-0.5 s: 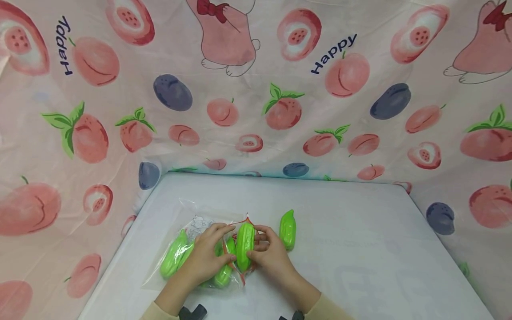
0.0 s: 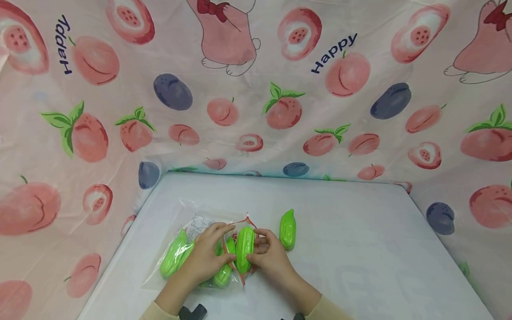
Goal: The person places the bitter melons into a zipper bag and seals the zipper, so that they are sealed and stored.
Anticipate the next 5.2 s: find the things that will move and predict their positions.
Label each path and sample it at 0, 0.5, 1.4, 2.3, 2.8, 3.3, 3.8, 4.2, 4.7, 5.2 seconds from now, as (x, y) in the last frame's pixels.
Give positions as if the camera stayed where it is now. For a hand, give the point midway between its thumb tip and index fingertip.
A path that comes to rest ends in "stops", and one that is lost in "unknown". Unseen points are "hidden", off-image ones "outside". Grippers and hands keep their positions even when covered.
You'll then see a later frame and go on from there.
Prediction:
green bitter melon: (245, 250) (244, 253) (240, 255) (238, 256) (236, 257) stops

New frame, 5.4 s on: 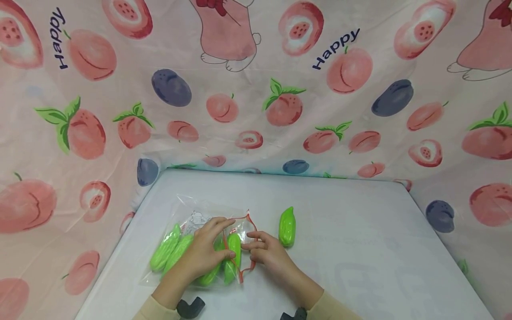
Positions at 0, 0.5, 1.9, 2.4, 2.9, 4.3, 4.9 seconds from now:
right hand: (250, 243) (251, 241) (270, 232) (278, 228) (289, 225) (293, 225) (294, 226)

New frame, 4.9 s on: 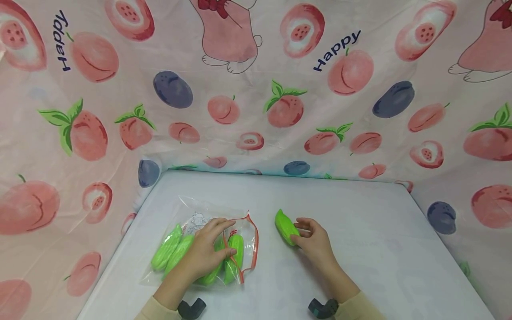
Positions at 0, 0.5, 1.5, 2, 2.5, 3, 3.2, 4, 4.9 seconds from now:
green bitter melon: (286, 228) (283, 228) (273, 232) (267, 235) (263, 238) (259, 237) (258, 237) (256, 235) (251, 229)
right hand: (295, 227) (292, 229) (282, 233) (278, 236) (273, 237) (270, 235) (268, 235) (266, 230) (266, 227)

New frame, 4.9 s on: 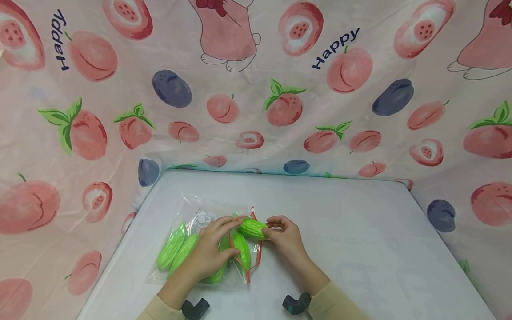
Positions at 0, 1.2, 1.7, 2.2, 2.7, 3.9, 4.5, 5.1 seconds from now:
green bitter melon: (251, 228) (246, 224) (241, 220) (237, 218) (235, 217) (228, 215) stops
right hand: (265, 226) (264, 227) (263, 228) (261, 226) (260, 224) (253, 225) stops

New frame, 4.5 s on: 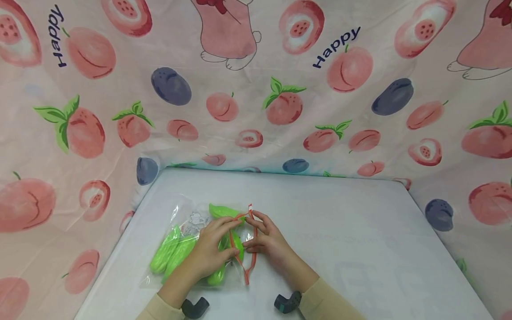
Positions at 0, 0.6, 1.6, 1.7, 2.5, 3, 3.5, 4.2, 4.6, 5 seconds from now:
right hand: (252, 225) (255, 226) (249, 229) (248, 229) (255, 230) (258, 233) (261, 237) (261, 246) (260, 251) (259, 257)

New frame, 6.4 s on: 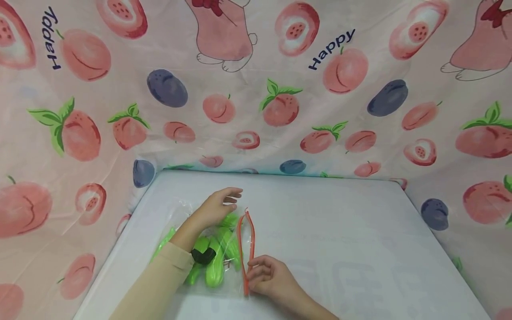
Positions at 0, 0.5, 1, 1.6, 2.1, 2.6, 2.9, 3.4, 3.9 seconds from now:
clear zipper bag with red zip: (200, 249) (203, 248) (207, 248) (208, 249) (209, 249) stops
right hand: (250, 275) (252, 272) (257, 268) (259, 269) (261, 269) (261, 272) (263, 274) (262, 277) (264, 273)

